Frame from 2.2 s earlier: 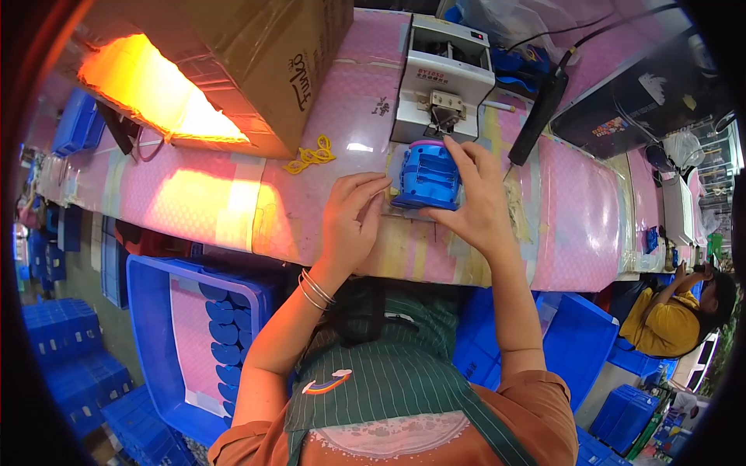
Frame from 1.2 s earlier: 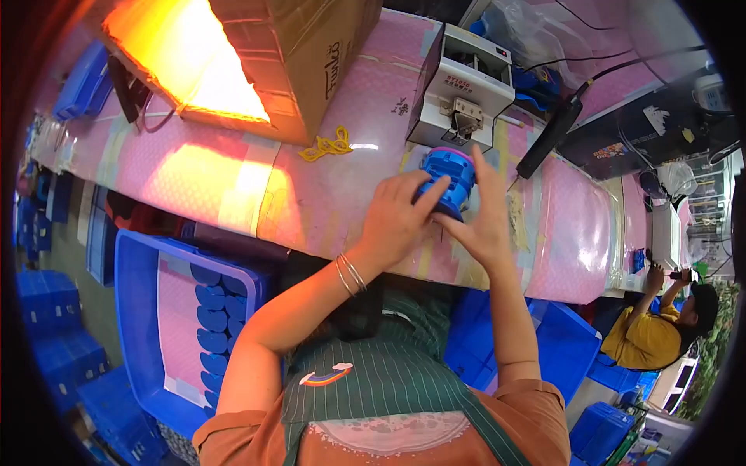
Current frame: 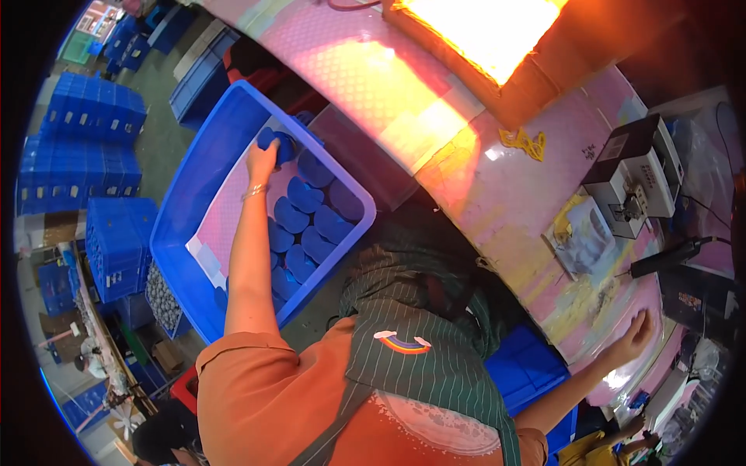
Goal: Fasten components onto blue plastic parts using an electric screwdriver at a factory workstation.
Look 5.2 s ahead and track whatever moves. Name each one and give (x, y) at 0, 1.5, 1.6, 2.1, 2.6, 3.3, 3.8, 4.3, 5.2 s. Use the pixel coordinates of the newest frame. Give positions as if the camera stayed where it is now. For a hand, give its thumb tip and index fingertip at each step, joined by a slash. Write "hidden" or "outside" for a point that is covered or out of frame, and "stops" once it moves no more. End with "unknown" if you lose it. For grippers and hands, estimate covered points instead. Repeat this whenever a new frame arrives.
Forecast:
blue half shell with purple interior: hidden hidden hidden hidden (565, 433) (645, 310) (576, 267) (546, 245) (581, 236)
blue ribbed half shell: hidden hidden hidden hidden (573, 432) (654, 318) (585, 264) (648, 357) (629, 321)
blue plastic toy housing: hidden hidden hidden hidden hidden (640, 334) (643, 308) stops
left hand: (278, 140)/(261, 147) (472, 102)/(472, 93) (477, 106)/(476, 97) (524, 162)/(528, 155) (576, 220)/(577, 218) (568, 215)/(582, 210) (553, 298)/(603, 217) (529, 277)/(571, 196) (563, 262)/(587, 249)
right hand: (643, 320)/(646, 312) (476, 390)/(483, 399) (471, 402)/(473, 413) (473, 342)/(483, 346) (552, 429)/(563, 437) (625, 324)/(646, 320) (559, 293)/(608, 273) (612, 373)/(653, 350) (670, 232)/(675, 240)

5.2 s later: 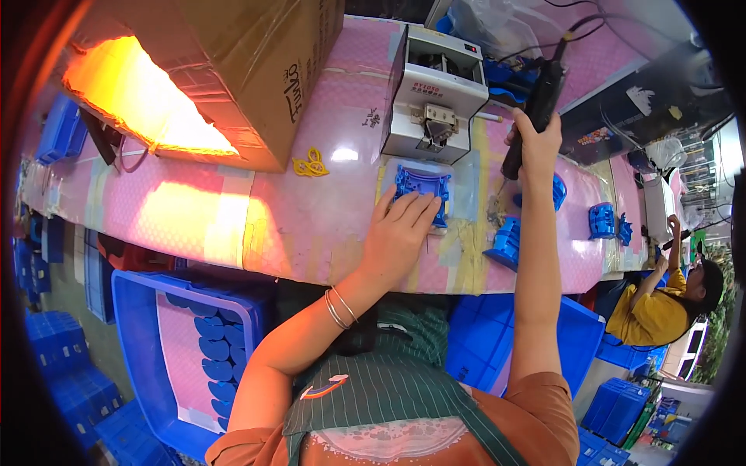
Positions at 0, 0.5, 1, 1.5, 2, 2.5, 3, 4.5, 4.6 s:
blue ribbed half shell: (508, 243) (508, 243) (508, 243) (508, 243) (508, 243) (508, 243) (508, 243) (489, 216) (476, 213)
black electric screwdriver: (533, 119) (498, 75) (479, 119) (475, 137) (517, 79) (459, 98) (451, 113) (530, 136) (530, 136)
left hand: (426, 227)/(435, 200) (427, 225)/(437, 200) (426, 227)/(437, 200) (425, 226)/(433, 203) (426, 228)/(436, 202) (424, 227)/(435, 201) (424, 229)/(431, 209) (374, 222)/(382, 202) (373, 219)/(379, 198)
right hand: (514, 108)/(528, 109) (459, 59)/(483, 54) (440, 109)/(459, 95) (431, 138)/(449, 118) (484, 58)/(498, 58) (423, 88)/(443, 74) (404, 117)/(422, 99) (479, 246)/(511, 184) (469, 242)/(501, 177)

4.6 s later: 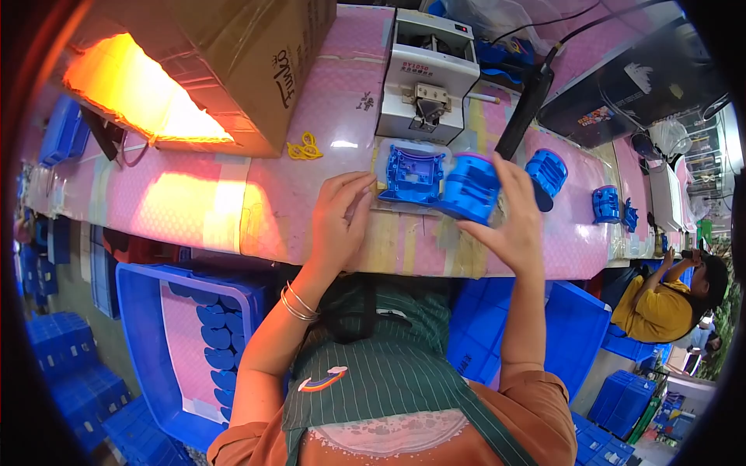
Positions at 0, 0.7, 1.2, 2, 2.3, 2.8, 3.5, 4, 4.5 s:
blue half shell with purple interior: (413, 175) (415, 180) (418, 178) (419, 175) (408, 192) (344, 274) (197, 295) hidden hidden
blue ribbed half shell: (470, 189) (418, 165) (418, 165) (426, 168) (428, 203) (330, 296) (201, 298) hidden hidden
left hand: (368, 201)/(374, 179) (399, 210)/(418, 186) (396, 204)/(411, 173) (409, 206)/(431, 172) (406, 232)/(399, 181) (355, 308)/(329, 262) (190, 293)/(192, 307) (226, 211)/(223, 194) (312, 182)/(309, 174)
right hand: (467, 224)/(497, 156) (413, 206)/(426, 135) (418, 207)/(431, 131) (418, 208)/(447, 134) (421, 233)/(441, 143) (344, 278)/(346, 239) (467, 176)/(463, 160) (562, 153)/(584, 143) (528, 175)/(559, 153)

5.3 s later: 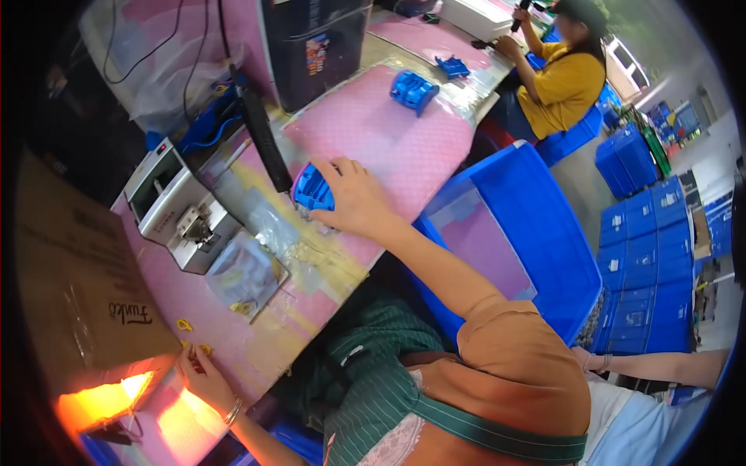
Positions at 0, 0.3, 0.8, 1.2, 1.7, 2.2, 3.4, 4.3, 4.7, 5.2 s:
blue half shell with window opening: hidden hidden hidden hidden hidden hidden (314, 272) (395, 267) (397, 272) (345, 252)
left hand: (196, 351)/(192, 349) (198, 351)/(196, 350) (206, 354)/(202, 352) (206, 354)/(201, 352) (206, 355)/(202, 353) (211, 354)/(206, 354) (334, 305)/(281, 234) (399, 301)/(374, 222) (403, 307)/(377, 230) (365, 274)/(318, 234)
right hand: (316, 215)/(318, 160) (323, 220)/(320, 164) (328, 216)/(322, 158) (307, 199)/(298, 148) (225, 88)/(228, 84) (216, 69)/(226, 61) (330, 254)/(323, 238) (411, 277)/(400, 262) (411, 282)/(402, 268) (310, 155)/(309, 136)

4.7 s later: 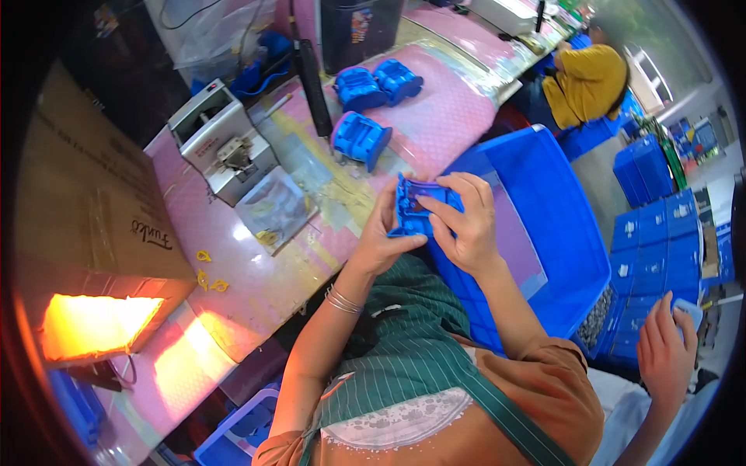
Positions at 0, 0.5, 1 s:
blue half shell with window opening: (423, 207) (374, 196) (368, 199)
left hand: (426, 242)/(406, 172) (390, 218)/(350, 178) (371, 225)/(347, 190)
right hand: (436, 217)/(428, 201) (354, 98)/(355, 83) (296, 66)/(295, 64)

